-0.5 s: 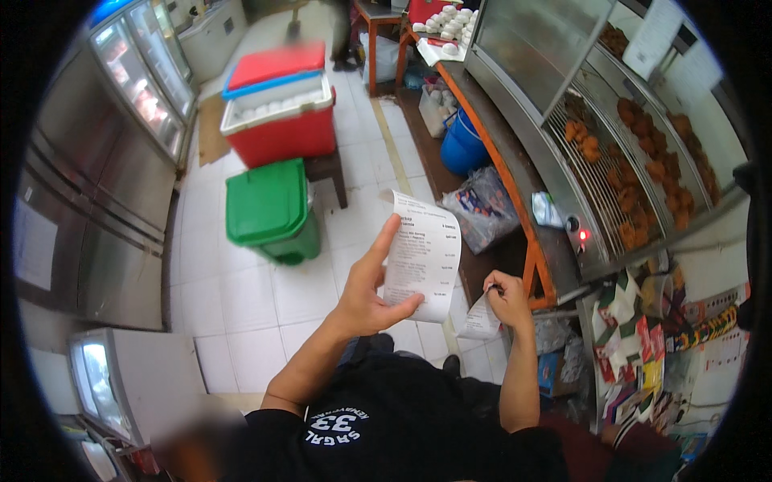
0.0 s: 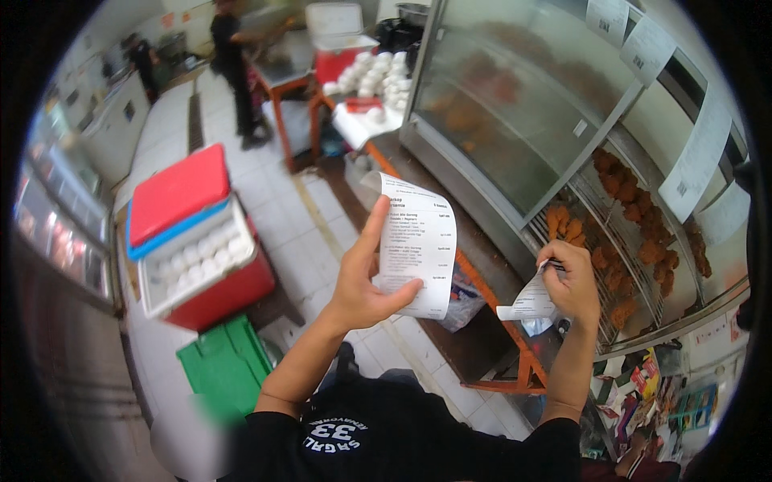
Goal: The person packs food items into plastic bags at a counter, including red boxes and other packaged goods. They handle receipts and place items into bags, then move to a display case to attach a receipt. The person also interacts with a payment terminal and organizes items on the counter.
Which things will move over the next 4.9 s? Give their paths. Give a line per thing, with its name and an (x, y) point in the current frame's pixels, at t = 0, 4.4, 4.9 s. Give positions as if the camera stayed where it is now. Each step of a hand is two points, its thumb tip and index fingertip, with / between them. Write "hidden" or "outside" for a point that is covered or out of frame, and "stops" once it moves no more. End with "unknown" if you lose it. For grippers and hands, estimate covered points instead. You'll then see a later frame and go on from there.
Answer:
wide printed order receipt: (416, 249) (416, 54) (422, 57)
left hand: (418, 281)/(380, 195) (401, 70)/(403, 39) (406, 72)/(407, 41)

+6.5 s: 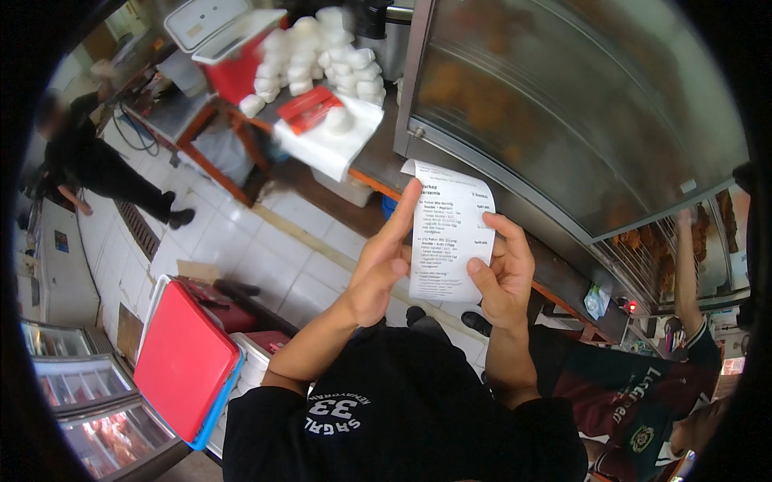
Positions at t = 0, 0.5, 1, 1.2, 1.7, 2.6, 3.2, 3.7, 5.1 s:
wide printed order receipt: (450, 235) (462, 251) (474, 264) (473, 266) (489, 257) hidden outside outside hidden
left hand: (409, 263)/(411, 181) (423, 276)/(424, 193) (388, 261)/(398, 277) (360, 265)/(416, 284) (450, 227)/(474, 226) unknown
right hand: (469, 261)/(483, 214) (476, 258)/(488, 219) (486, 254)/(500, 217) (486, 255)/(499, 219) (501, 255)/(513, 221) unknown

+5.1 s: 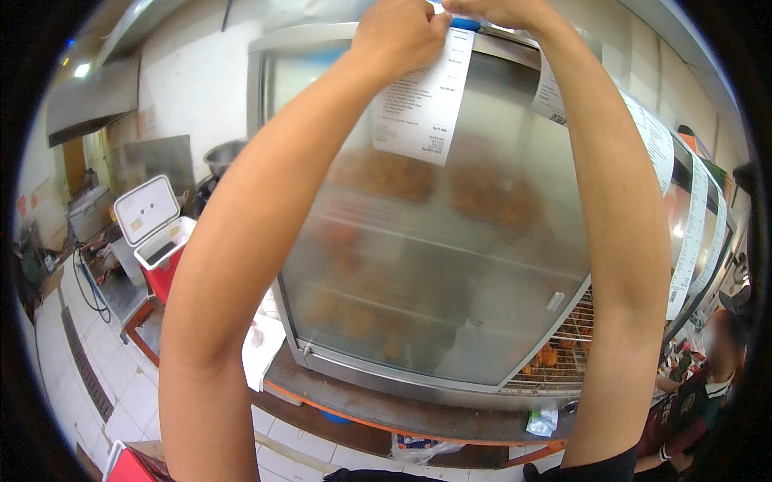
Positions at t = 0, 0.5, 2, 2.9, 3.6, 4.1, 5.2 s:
wide printed order receipt: (422, 96) (419, 76) hidden hidden hidden hidden hidden
long receipt with QR code: hidden hidden hidden hidden (677, 363) (677, 364) (686, 326)
red fried chicken box: hidden hidden hidden hidden (684, 347) (684, 347) (694, 327)
left hand: (440, 15)/(423, 25) (339, 6)/(345, 6) outside (647, 481)/outside (683, 385)/(682, 386) (684, 362)/(683, 362) (696, 338)/(694, 338)
right hand: (454, 2)/(462, 3) outside unknown

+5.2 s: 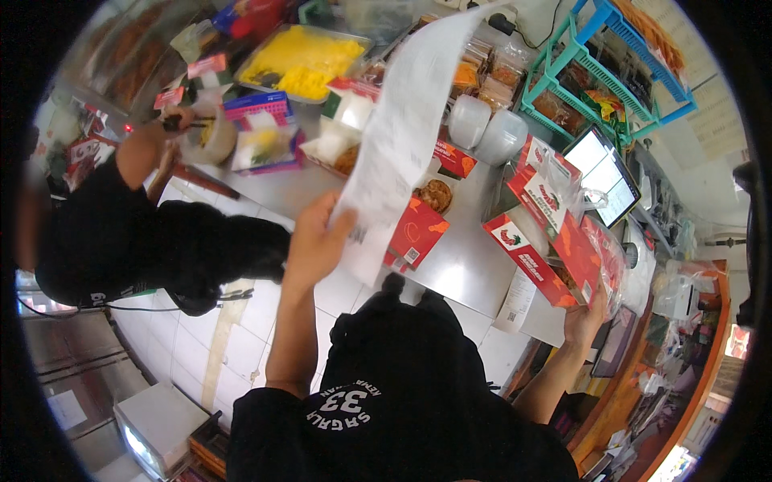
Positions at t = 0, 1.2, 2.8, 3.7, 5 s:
long receipt with QR code: (398, 139) hidden (359, 239) hidden hidden
red fried chicken box: (545, 229) (396, 219) (522, 241) (372, 211) hidden
left hand: (351, 212)/(357, 201) (349, 230)/(333, 207) (348, 232)/(362, 198) (319, 239)/(297, 203) (496, 344)/(494, 340)
right hand: (595, 287)/(593, 265) (428, 259)/(447, 234) (573, 292)/(570, 273) (441, 284)/(443, 272) (550, 477)/outside

